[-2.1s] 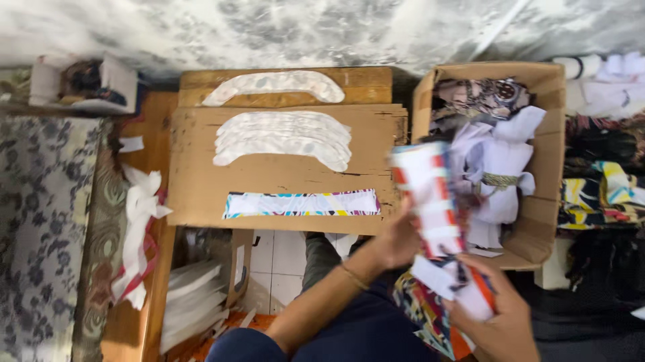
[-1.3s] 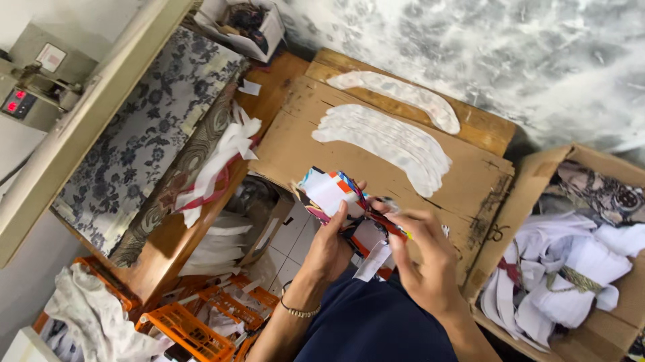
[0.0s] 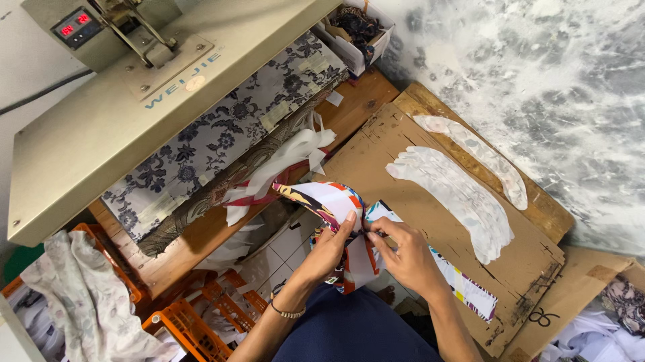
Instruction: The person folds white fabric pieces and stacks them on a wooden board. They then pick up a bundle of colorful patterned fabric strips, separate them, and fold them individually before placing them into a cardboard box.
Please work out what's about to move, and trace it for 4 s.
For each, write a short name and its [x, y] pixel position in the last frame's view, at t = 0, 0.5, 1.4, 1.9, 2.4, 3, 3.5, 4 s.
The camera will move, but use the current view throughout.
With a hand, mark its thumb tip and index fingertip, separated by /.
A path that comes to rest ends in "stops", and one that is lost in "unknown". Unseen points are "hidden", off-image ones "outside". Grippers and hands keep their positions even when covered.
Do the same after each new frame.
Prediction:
bundle of colorful patterned fabric strips: [343, 219] [333, 211] [316, 194] [353, 188] [434, 168] [441, 191] [418, 204] [384, 216]
left hand: [351, 214]/[364, 221] [340, 207]/[352, 198] [308, 178]/[321, 169] [347, 162]/[360, 143] [446, 97]/[442, 75] [441, 116]/[430, 116] [415, 129]/[398, 124] [383, 139]/[378, 161]
right hand: [370, 235]/[372, 231] [395, 293]/[399, 291] [347, 333]/[345, 322] [351, 236]/[390, 185] [452, 236]/[431, 195] [460, 226]/[428, 213] [433, 228]/[400, 229] [391, 232]/[373, 230]

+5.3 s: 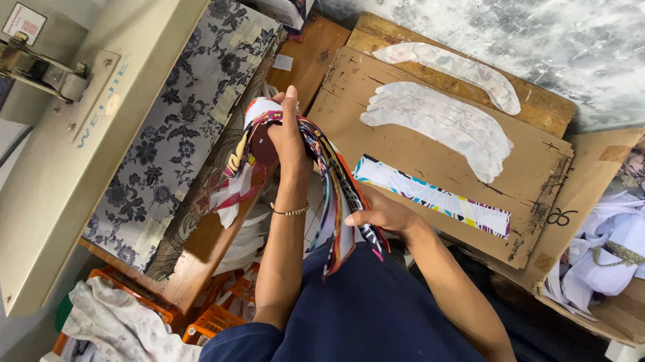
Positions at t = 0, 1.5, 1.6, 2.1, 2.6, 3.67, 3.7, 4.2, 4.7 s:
bundle of colorful patterned fabric strips: [324, 161] [344, 169] [342, 173] [340, 182] [339, 184] [335, 184] [335, 184] [337, 181] [342, 183]
left hand: [290, 92]/[289, 95] [316, 101]/[316, 119] [312, 104]/[312, 124] [311, 119]/[310, 138] [310, 119]/[309, 136] [306, 116]/[318, 123] [307, 116]/[318, 122] [313, 111]/[330, 112] [320, 110]/[336, 112]
right hand: [345, 223]/[329, 178] [380, 211]/[361, 211] [377, 211]/[361, 212] [371, 217]/[351, 213] [370, 216]/[349, 210] [364, 218]/[345, 195] [363, 218]/[344, 194] [358, 227]/[348, 187] [367, 227]/[354, 189]

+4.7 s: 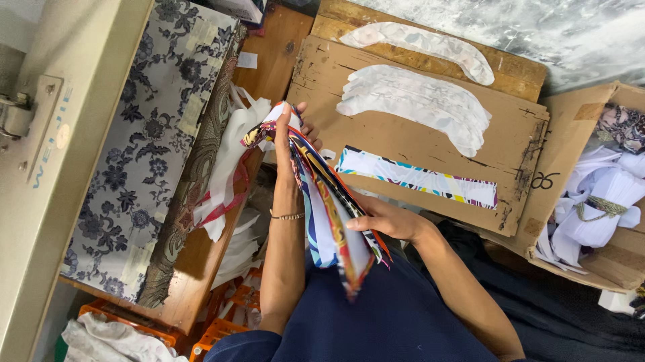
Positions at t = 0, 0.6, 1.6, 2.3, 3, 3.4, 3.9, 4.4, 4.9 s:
bundle of colorful patterned fabric strips: [319, 181] [328, 167] [324, 163] [318, 161] [319, 166] [320, 166] [316, 167] [316, 170] [313, 174]
left hand: [285, 107]/[304, 106] [297, 102]/[295, 106] [291, 99]/[281, 104] [290, 97]/[268, 102] [284, 98]/[268, 105] [282, 97]/[272, 103] [280, 101]/[278, 103] [279, 101]/[282, 104] [277, 109]/[280, 123]
right hand: [349, 225]/[332, 185] [336, 219]/[331, 171] [351, 209]/[335, 184] [336, 229]/[330, 182] [349, 221]/[328, 195] [354, 214]/[328, 197] [353, 220]/[328, 195] [351, 220]/[327, 196] [342, 226]/[330, 185]

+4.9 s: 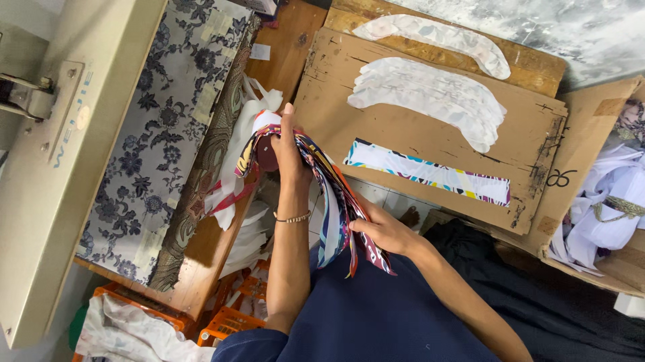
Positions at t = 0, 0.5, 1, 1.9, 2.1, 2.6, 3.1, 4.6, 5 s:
bundle of colorful patterned fabric strips: [322, 173] [321, 175] [318, 176] [329, 165] [340, 162] [347, 153] [345, 153] [345, 144] [344, 143]
left hand: [287, 108]/[290, 122] [284, 108]/[286, 125] [285, 111]/[296, 110] [296, 92]/[302, 109] [303, 84]/[304, 106] [309, 74]/[310, 95] [312, 76]/[313, 100] [312, 71]/[291, 71] [309, 73]/[289, 73]
right hand: [352, 226]/[340, 184] [340, 228]/[337, 182] [336, 228]/[339, 181] [361, 222]/[354, 175] [388, 205]/[366, 175] [398, 200]/[377, 168] [392, 203]/[374, 167] [368, 203]/[359, 159] [358, 204]/[358, 159]

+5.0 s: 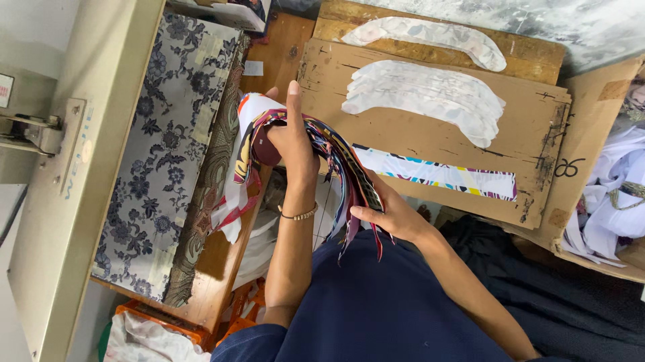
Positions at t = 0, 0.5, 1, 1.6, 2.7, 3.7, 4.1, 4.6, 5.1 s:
bundle of colorful patterned fabric strips: [335, 153] [331, 155] [331, 148] [329, 138] [352, 79] [364, 59] [365, 62] [365, 61] [367, 40]
left hand: [292, 88]/[276, 89] [287, 91]/[275, 92] [288, 86]/[272, 92] [286, 70]/[272, 78] outside/[314, 7] outside outside outside outside
right hand: [352, 212]/[351, 166] [350, 213]/[352, 164] [342, 213]/[349, 157] [356, 199]/[353, 155] [387, 113]/[370, 93] [401, 97]/[381, 82] [408, 91]/[388, 73] [415, 87]/[393, 75] [378, 100]/[407, 40]

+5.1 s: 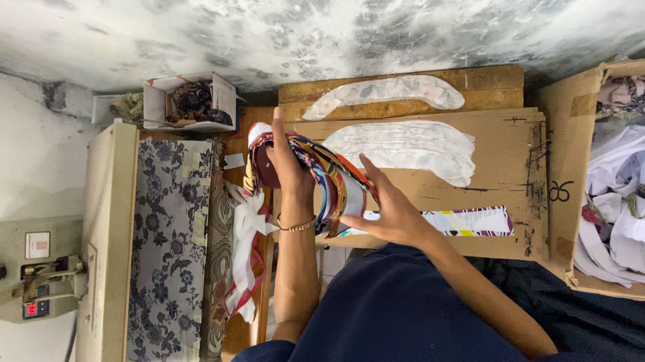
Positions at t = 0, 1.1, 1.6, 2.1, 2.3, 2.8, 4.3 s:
bundle of colorful patterned fabric strips: [322, 169] [344, 182] [358, 191] [351, 202] [346, 204] [342, 197] [324, 194]
left hand: [276, 114]/[286, 137] [292, 118]/[304, 121] [310, 122]/[321, 128] [303, 143]/[316, 139] [297, 153]/[308, 145] [304, 178]/[310, 158] [268, 162]/[275, 169]
right hand: [343, 225]/[361, 156] [377, 206]/[360, 174] [403, 199]/[386, 205] [397, 210]/[365, 194] [388, 209]/[359, 189] [384, 222]/[364, 176] [365, 203]/[347, 192]

